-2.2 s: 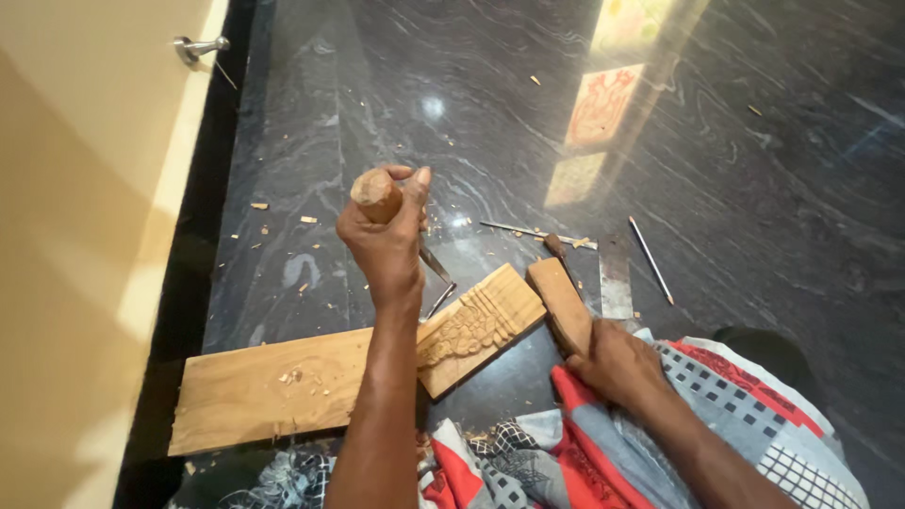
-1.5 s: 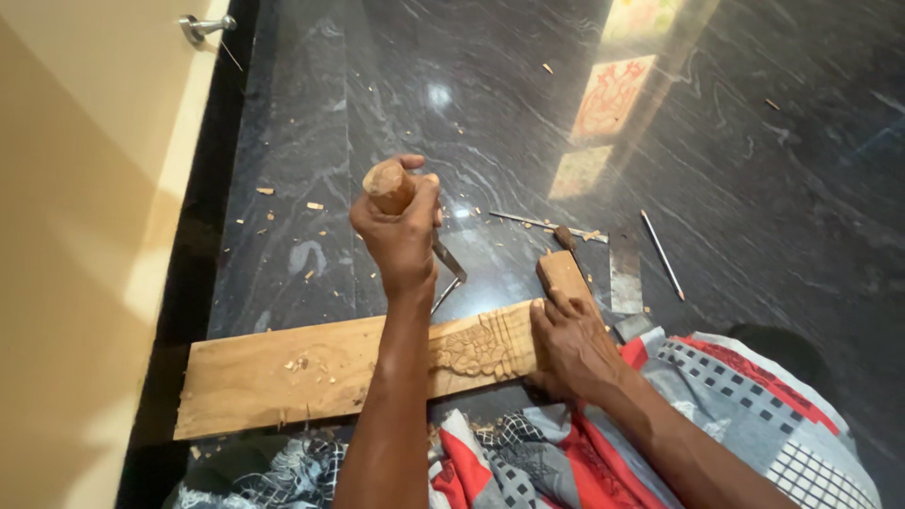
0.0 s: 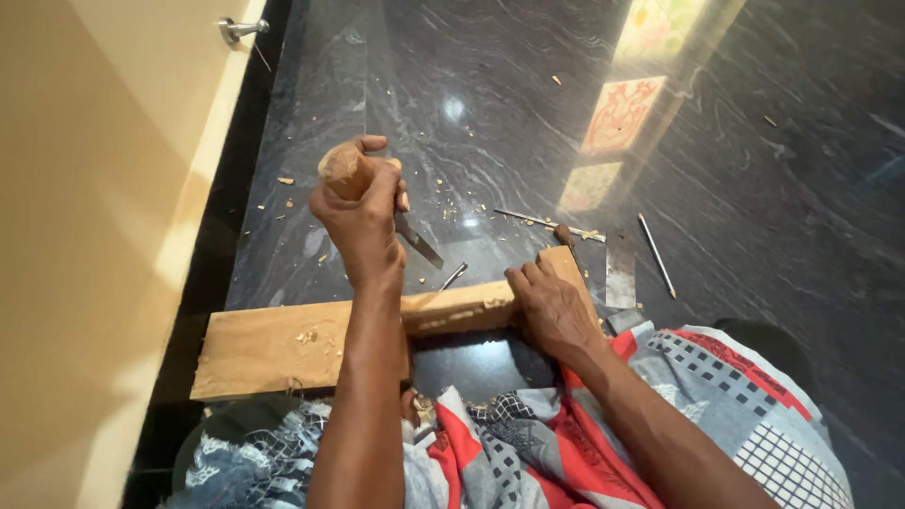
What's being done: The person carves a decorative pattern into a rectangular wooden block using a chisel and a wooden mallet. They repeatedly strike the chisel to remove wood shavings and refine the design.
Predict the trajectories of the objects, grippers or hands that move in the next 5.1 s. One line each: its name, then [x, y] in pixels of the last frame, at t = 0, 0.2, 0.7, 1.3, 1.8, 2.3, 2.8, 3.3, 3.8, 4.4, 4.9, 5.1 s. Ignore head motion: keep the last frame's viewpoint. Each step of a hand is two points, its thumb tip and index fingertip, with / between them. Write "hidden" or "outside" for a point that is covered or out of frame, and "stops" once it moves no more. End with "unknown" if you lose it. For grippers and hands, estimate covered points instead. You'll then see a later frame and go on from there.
wide flat chisel with light wooden handle: [382, 208] [372, 211] [367, 196] [296, 335] [315, 354] [323, 336] stops
small narrow chisel with dark wooden handle: [570, 246] [570, 246] [570, 246] [570, 246] [587, 254] [512, 271] [441, 247] [483, 256] [485, 261] [494, 265] [504, 266] [512, 271]
wooden block mallet: [571, 288] [571, 288] [571, 288] [571, 288] [571, 288] [571, 288] [571, 288] [588, 310] [641, 267] [653, 185] [657, 185] [552, 238]
carved rectangular wooden block: [464, 308] [463, 310] [494, 307] stops
left hand: [392, 163]/[379, 143] [384, 167]/[370, 146] [380, 155]/[368, 138] [370, 305]/[334, 271] [374, 315]/[332, 290] [541, 283]/[546, 288] [454, 250]/[455, 243] [496, 280]/[498, 271] [491, 279]/[495, 270] [502, 281]/[499, 283] stops
right hand: [521, 313]/[513, 281] [517, 315]/[507, 267] [592, 301]/[598, 263] [602, 275]/[601, 268] [601, 269]/[607, 271] [544, 293]/[548, 278] [574, 307]/[591, 265] [580, 342]/[612, 319] [623, 293]/[622, 280] [617, 263]/[666, 195] [616, 264]/[668, 192] [595, 284]/[592, 200]

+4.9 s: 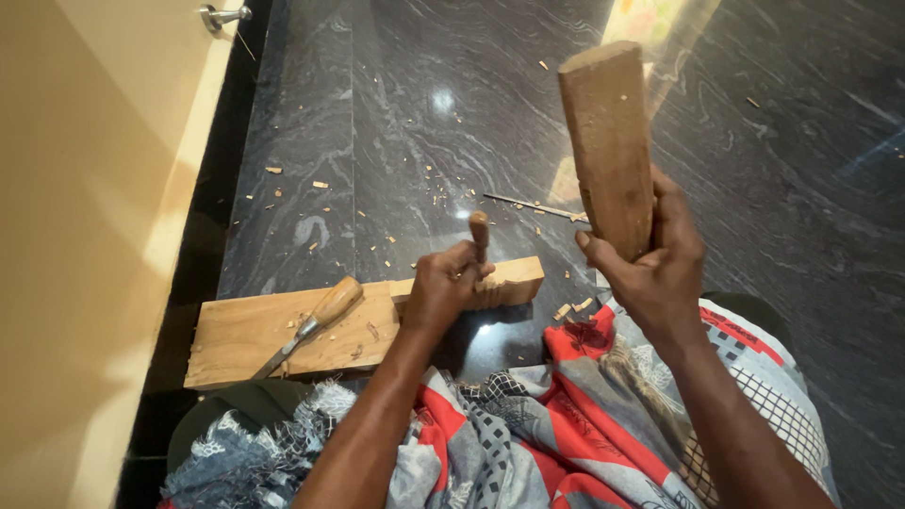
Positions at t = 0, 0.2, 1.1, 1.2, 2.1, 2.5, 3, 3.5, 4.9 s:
small narrow chisel with dark wooden handle: [481, 247] [488, 252] [448, 243] [454, 244] [467, 244] [481, 250] [459, 250] [473, 252] [459, 237]
wooden block mallet: [612, 156] [522, 213] [596, 221] [601, 217] [573, 177] [535, 194] [544, 176] [536, 182] [615, 225]
left hand: [483, 264]/[482, 262] [486, 266]/[482, 262] [464, 256]/[465, 251] [470, 260]/[473, 255] [487, 257]/[487, 254] [495, 261]/[487, 258] [483, 262]/[479, 265] [489, 264]/[486, 260] [470, 248]/[471, 244]
right hand: [583, 237]/[628, 166] [567, 260]/[559, 177] [596, 281]/[617, 219] [599, 278]/[622, 216] [574, 258]/[601, 175] [574, 247]/[556, 176] [575, 247]/[568, 164] [569, 249]/[563, 168] [601, 284]/[625, 228]

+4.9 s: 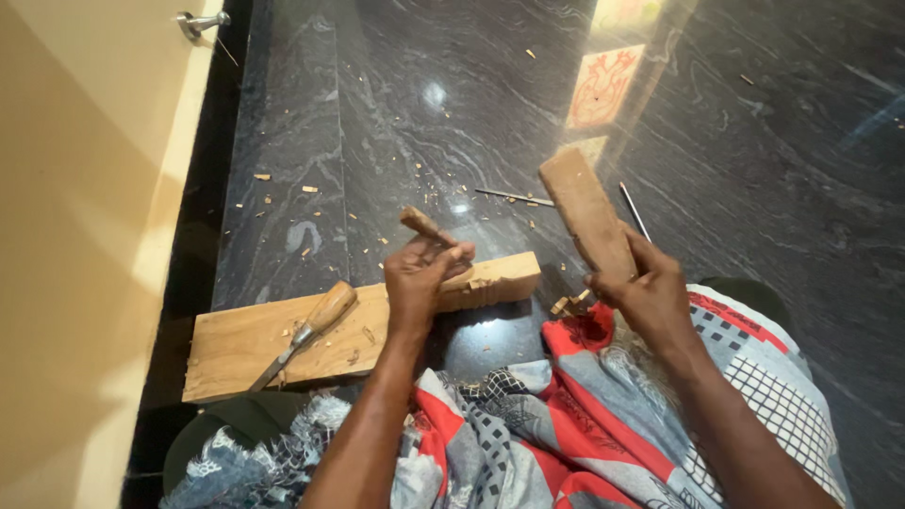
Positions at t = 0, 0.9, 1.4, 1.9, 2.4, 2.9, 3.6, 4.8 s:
small narrow chisel with dark wooden handle: [443, 239] [462, 238] [464, 236] [485, 251] [469, 246] [454, 242] [472, 241] [468, 255]
wooden block mallet: [591, 221] [595, 212] [592, 210] [516, 200] [579, 196] [577, 228] [577, 222] [525, 235]
left hand: [453, 249]/[454, 245] [474, 253]/[477, 245] [479, 252]/[483, 246] [489, 259]/[488, 255] [495, 269]/[503, 267] [468, 251]/[470, 246] [486, 255]/[485, 254] [481, 280]/[485, 277]
right hand: [589, 277]/[610, 219] [592, 271]/[615, 216] [591, 271]/[613, 214] [571, 251]/[555, 177] [579, 264]/[605, 195] [584, 286]/[599, 228] [584, 282]/[604, 214] [539, 288]/[554, 232]

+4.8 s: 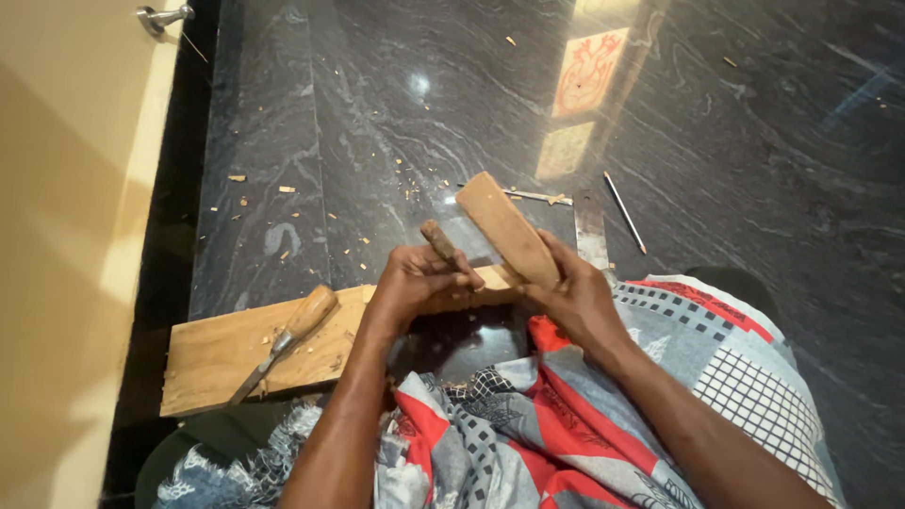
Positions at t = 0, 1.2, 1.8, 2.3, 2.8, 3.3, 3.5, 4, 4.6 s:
small narrow chisel with dark wooden handle: [452, 256] [468, 259] [426, 256] [434, 249] [444, 242] [446, 243] [452, 242] [473, 251] [483, 256]
wooden block mallet: [511, 233] [503, 233] [506, 229] [507, 228] [508, 227] [509, 225] [509, 227] [507, 217] [527, 225]
left hand: [466, 281]/[470, 278] [472, 274]/[476, 264] [445, 267]/[439, 256] [447, 263]/[452, 253] [456, 259]/[463, 253] [459, 260]/[465, 252] [461, 262]/[469, 252] [476, 267]/[477, 264] [481, 274]/[479, 264]
right hand: [526, 288]/[541, 230] [514, 288]/[531, 230] [515, 283]/[538, 227] [516, 284]/[539, 228] [516, 282]/[536, 227] [517, 281]/[537, 227] [516, 282]/[535, 226] [544, 271]/[562, 190] [564, 274]/[573, 200]

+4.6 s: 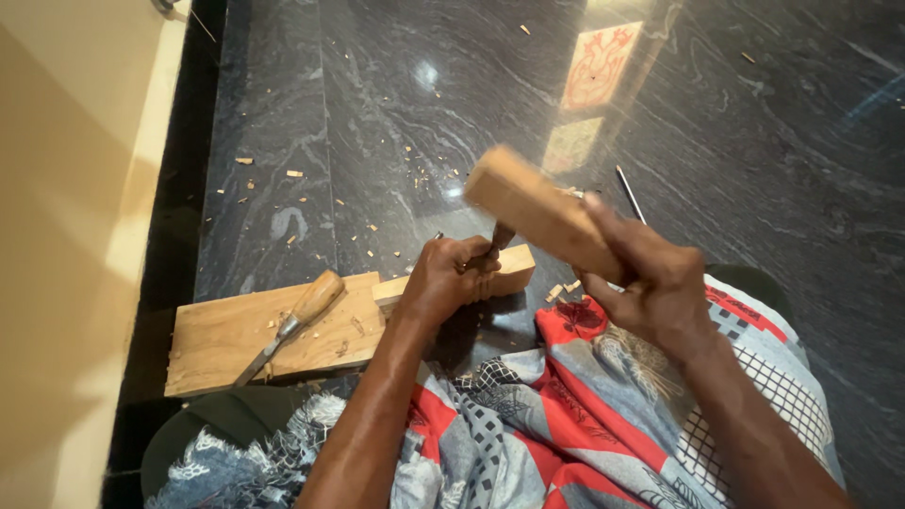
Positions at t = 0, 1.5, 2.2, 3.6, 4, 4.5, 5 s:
small narrow chisel with dark wooden handle: [496, 246] [405, 235] [409, 272] [441, 267] [451, 266] [470, 257] [464, 260]
wooden block mallet: [547, 215] [535, 233] [517, 236] [516, 231] [515, 231] [520, 161] [479, 213]
left hand: [495, 264]/[493, 254] [433, 234]/[429, 230] [436, 269]/[428, 265] [454, 261]/[449, 261] [463, 260]/[459, 258] [481, 255]/[469, 243] [481, 256]/[473, 252]
right hand: [584, 266]/[598, 191] [553, 289]/[569, 231] [528, 290]/[550, 269] [529, 287]/[548, 266] [530, 286]/[549, 265] [579, 243]/[590, 148] [551, 249]/[503, 180]

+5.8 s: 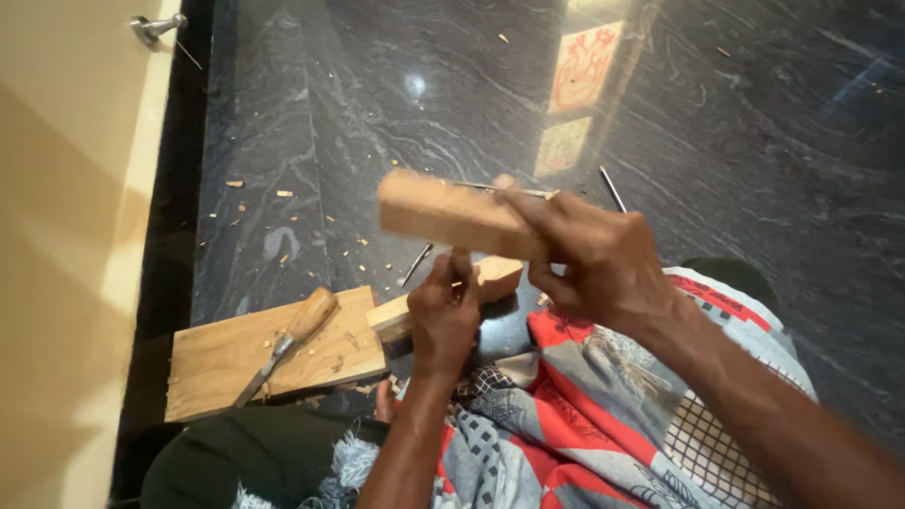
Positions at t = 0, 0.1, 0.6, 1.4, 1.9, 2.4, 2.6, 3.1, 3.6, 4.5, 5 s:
small narrow chisel with dark wooden handle: [461, 269] [441, 265] [441, 242] [491, 246] [482, 269] [486, 273] [508, 240] [418, 254] [437, 249] [492, 245] [494, 250]
wooden block mallet: [465, 218] [511, 189] [569, 225] [566, 225] [575, 223] [580, 233] [583, 232] [572, 233] [579, 235] [582, 225] [551, 215]
left hand: [474, 268]/[463, 259] [451, 256]/[445, 253] [447, 242]/[451, 217] [535, 234]/[512, 196] [529, 233]/[500, 203] [531, 246]/[496, 201] [512, 229]/[480, 188] [429, 231]/[420, 219] [450, 251]/[437, 218] [495, 263]/[487, 257] [497, 270]/[489, 258]
right hand: [542, 258]/[510, 193] [549, 257]/[554, 186] [575, 286]/[577, 250] [557, 270]/[560, 248] [574, 278]/[576, 257] [575, 284]/[582, 262] [575, 286]/[583, 265] [570, 287]/[574, 265] [580, 288]/[583, 261] [580, 283]/[588, 255] [601, 276]/[595, 195]

